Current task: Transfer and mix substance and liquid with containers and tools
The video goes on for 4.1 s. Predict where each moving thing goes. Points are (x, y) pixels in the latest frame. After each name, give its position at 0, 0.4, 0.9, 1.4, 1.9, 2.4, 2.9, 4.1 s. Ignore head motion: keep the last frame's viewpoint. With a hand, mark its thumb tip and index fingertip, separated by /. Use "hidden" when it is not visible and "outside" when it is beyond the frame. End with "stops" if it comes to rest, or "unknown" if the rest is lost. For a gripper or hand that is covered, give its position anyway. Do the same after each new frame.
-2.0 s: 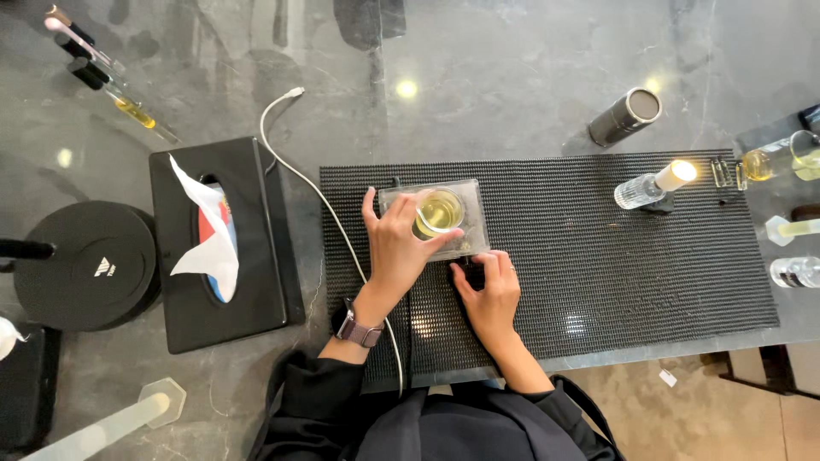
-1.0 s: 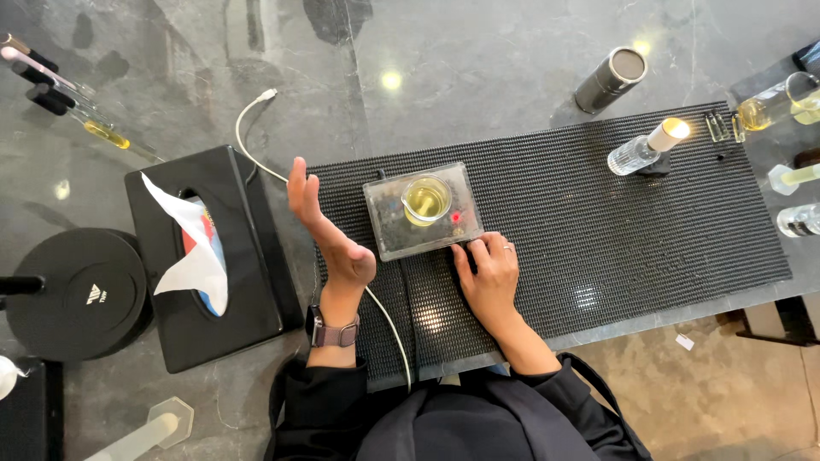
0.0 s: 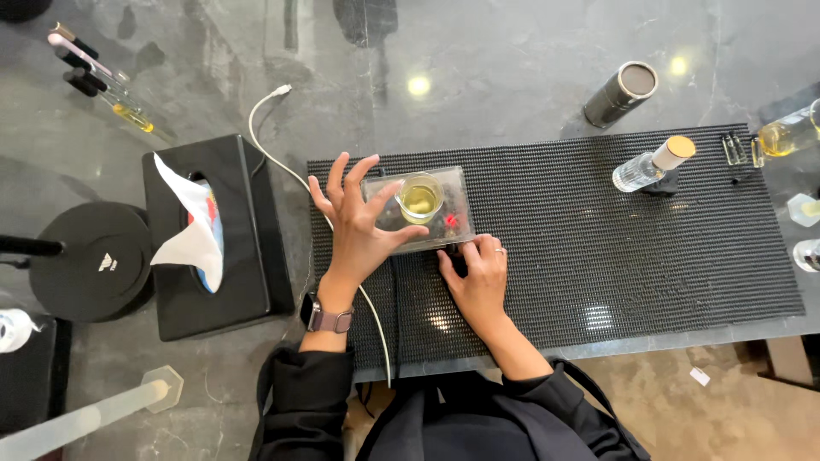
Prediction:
translucent plastic graduated cylinder: (90, 417) (90, 417) (90, 417) (54, 409) outside outside outside outside
left hand: (428, 227)/(397, 187) (292, 435)/(263, 405) outside outside outside outside outside outside
right hand: (440, 253)/(462, 261) (412, 307)/(415, 307) (129, 449)/(106, 393) (38, 441)/(20, 413) outside outside outside outside

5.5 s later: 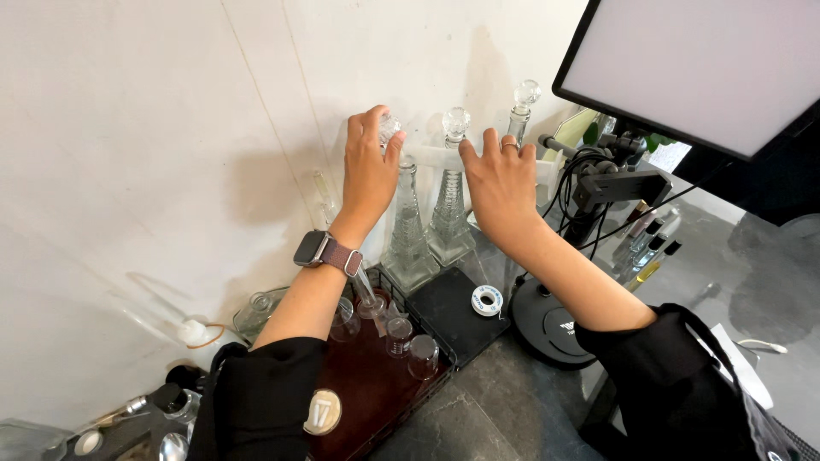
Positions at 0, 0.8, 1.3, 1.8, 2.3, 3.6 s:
translucent plastic graduated cylinder: (474, 163) (471, 153) (471, 203) (498, 231) (485, 247) (398, 325)
round glass decanter stopper: (387, 129) (382, 135) (404, 135) (416, 135) (419, 145) hidden
left hand: (399, 132)/(387, 110) (395, 137)/(382, 116) (417, 144)/(409, 121) (416, 148)/(420, 122) (435, 158)/(415, 124) outside
right hand: (491, 175)/(468, 150) (479, 163)/(461, 140) (495, 234)/(488, 202) (502, 258)/(512, 233) (502, 272)/(493, 241) (607, 457)/(583, 390)

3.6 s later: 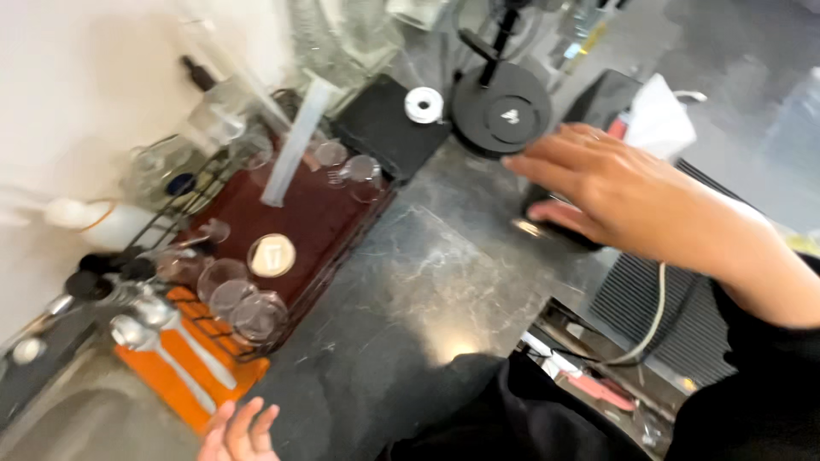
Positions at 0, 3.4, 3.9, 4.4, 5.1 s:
left hand: (217, 460)/(220, 418) outside outside outside outside
right hand: (531, 221)/(509, 167) outside outside outside outside

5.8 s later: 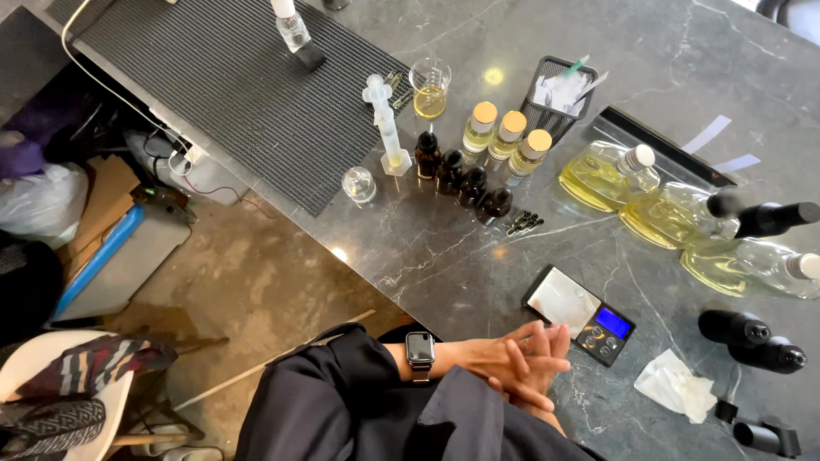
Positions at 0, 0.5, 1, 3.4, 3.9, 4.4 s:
left hand: (523, 398)/(554, 405) (537, 417)/(580, 376) (529, 300)/(570, 320) unknown
right hand: (530, 311)/(576, 308) (475, 303)/(506, 284) (502, 363)/(530, 341) (542, 326)/(587, 316) (537, 325)/(588, 315) (570, 344)/(625, 340)

